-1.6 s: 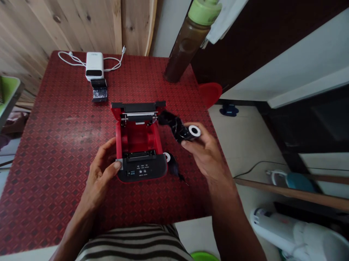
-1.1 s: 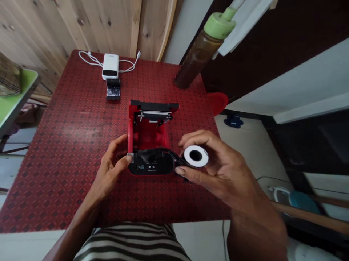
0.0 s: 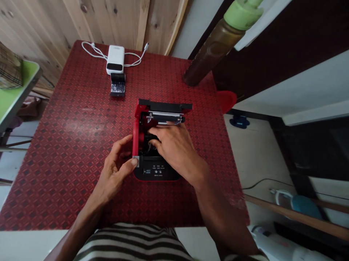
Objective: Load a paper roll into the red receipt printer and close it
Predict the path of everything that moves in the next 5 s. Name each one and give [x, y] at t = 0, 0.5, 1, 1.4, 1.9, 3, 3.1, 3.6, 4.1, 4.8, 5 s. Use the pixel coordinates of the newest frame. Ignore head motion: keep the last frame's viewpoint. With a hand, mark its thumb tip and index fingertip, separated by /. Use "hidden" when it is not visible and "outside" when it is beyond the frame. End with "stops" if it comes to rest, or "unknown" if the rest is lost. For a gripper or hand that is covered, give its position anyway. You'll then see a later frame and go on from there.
left hand: [138, 156]/[135, 137] [137, 156]/[135, 137] [138, 106]/[140, 100] [143, 133]/[137, 122] [143, 145]/[138, 125] [138, 155]/[135, 133] stops
right hand: [152, 135]/[147, 139] [160, 154]/[146, 150] [163, 154]/[153, 158] [168, 166]/[156, 164] [164, 163]/[157, 158] [180, 173]/[191, 156] [180, 173]/[191, 156] [181, 171]/[187, 156] [153, 141]/[148, 145] [155, 136]/[147, 134] [161, 140]/[155, 143]

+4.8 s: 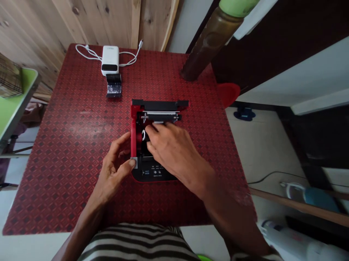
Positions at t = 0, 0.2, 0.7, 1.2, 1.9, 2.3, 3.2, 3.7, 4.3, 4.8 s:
black paper roll with white end: [147, 136] [152, 140] [200, 117] [183, 129] stops
black paper roll with white end: hidden hidden [181, 160] [181, 160] [180, 157] [207, 158] [150, 140] [149, 141] [155, 145] hidden
left hand: [136, 158]/[133, 134] [136, 158]/[132, 133] [134, 156]/[131, 134] [134, 156]/[132, 133] [133, 156]/[131, 135] [135, 157]/[131, 134] [136, 157]/[133, 135] [136, 157]/[133, 136] [132, 100]/[140, 111] [143, 146]/[135, 128]
right hand: [152, 136]/[145, 135] [157, 140]/[152, 143] [189, 119]/[198, 117] [175, 134]/[180, 129] [178, 161]/[172, 155] [192, 164]/[190, 149] [155, 136]/[146, 139] [154, 148]/[151, 156] [166, 157]/[161, 165] [167, 159]/[159, 164]

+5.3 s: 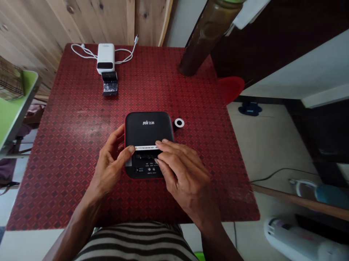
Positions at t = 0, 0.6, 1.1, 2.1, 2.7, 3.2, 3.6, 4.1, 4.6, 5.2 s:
black paper roll with white end: [178, 124] [178, 124] [178, 124] [178, 124] [178, 124] [178, 124] [178, 124] [178, 124] [181, 125] [177, 147]
black paper roll with white end: hidden hidden hidden [143, 136] [141, 132] [217, 138] [181, 160] stops
left hand: [136, 143]/[129, 124] [129, 156]/[126, 135] [130, 154]/[127, 134] [130, 157]/[127, 135] [130, 156]/[127, 135] [128, 156]/[126, 135] [126, 155]/[125, 135] [126, 156]/[126, 135] stops
right hand: [158, 157]/[154, 159] [165, 176]/[175, 157] [163, 175]/[172, 157] [145, 132]/[140, 135] [147, 131]/[139, 131] [197, 142]/[209, 132] [175, 162]/[178, 157] [188, 167]/[185, 153] [170, 127]/[174, 123] [169, 157]/[171, 141]

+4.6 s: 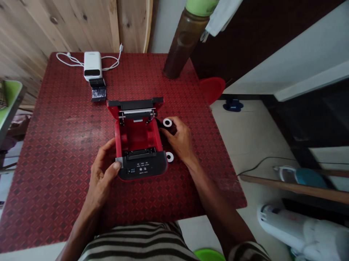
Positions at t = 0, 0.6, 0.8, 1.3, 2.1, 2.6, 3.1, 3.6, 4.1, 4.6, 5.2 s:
black paper roll with white end: [168, 125] [163, 145] [140, 141] [137, 138] [136, 140] [135, 140] [137, 141] hidden hidden hidden hidden
right hand: [160, 128]/[163, 124] [158, 155]/[157, 141] [144, 145]/[137, 139] [140, 136]/[134, 139] [151, 112]/[143, 103] [137, 150]/[137, 157] [146, 157]/[138, 163] [146, 161]/[139, 162] [145, 162]/[138, 157] [167, 164]/[165, 157] [166, 166]/[165, 153]

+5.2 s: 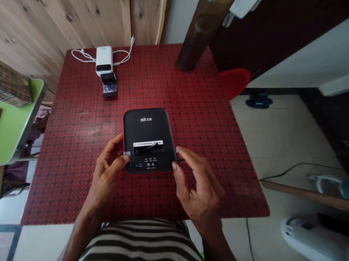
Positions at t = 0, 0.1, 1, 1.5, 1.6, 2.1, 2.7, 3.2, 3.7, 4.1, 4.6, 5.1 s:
black paper roll with white end: hidden hidden [142, 133] [140, 131] [138, 133] [204, 101] [175, 118] stops
black paper roll with white end: [179, 154] [179, 154] [179, 154] [179, 154] [179, 154] [179, 154] [179, 154] [179, 154] [189, 151] [197, 154] [157, 142] [142, 132]
right hand: [175, 163]/[174, 150] [175, 163]/[173, 149] [148, 132]/[141, 136] [145, 132]/[139, 132] [145, 134]/[140, 136] [191, 103]/[204, 100] [172, 127]/[177, 119] [177, 166]/[177, 150] [180, 155]/[182, 149] [182, 161]/[179, 148] [152, 149]/[152, 138] [152, 135]/[143, 136]

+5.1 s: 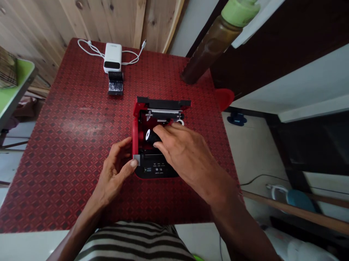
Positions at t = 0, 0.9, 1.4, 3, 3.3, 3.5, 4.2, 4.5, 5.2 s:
black paper roll with white end: [153, 136] [149, 136] [151, 138] [154, 141] [156, 142] [158, 145] hidden hidden hidden
left hand: [138, 158]/[135, 140] [138, 158]/[135, 139] [138, 157]/[133, 140] [133, 142]/[129, 127] unknown
right hand: [160, 139]/[151, 139] [155, 134]/[145, 140] [153, 138]/[145, 140] [166, 148]/[157, 155] [169, 158]/[159, 159] [172, 161]/[159, 162] [167, 163]/[159, 161] [167, 163]/[158, 160] [160, 166]/[160, 150]

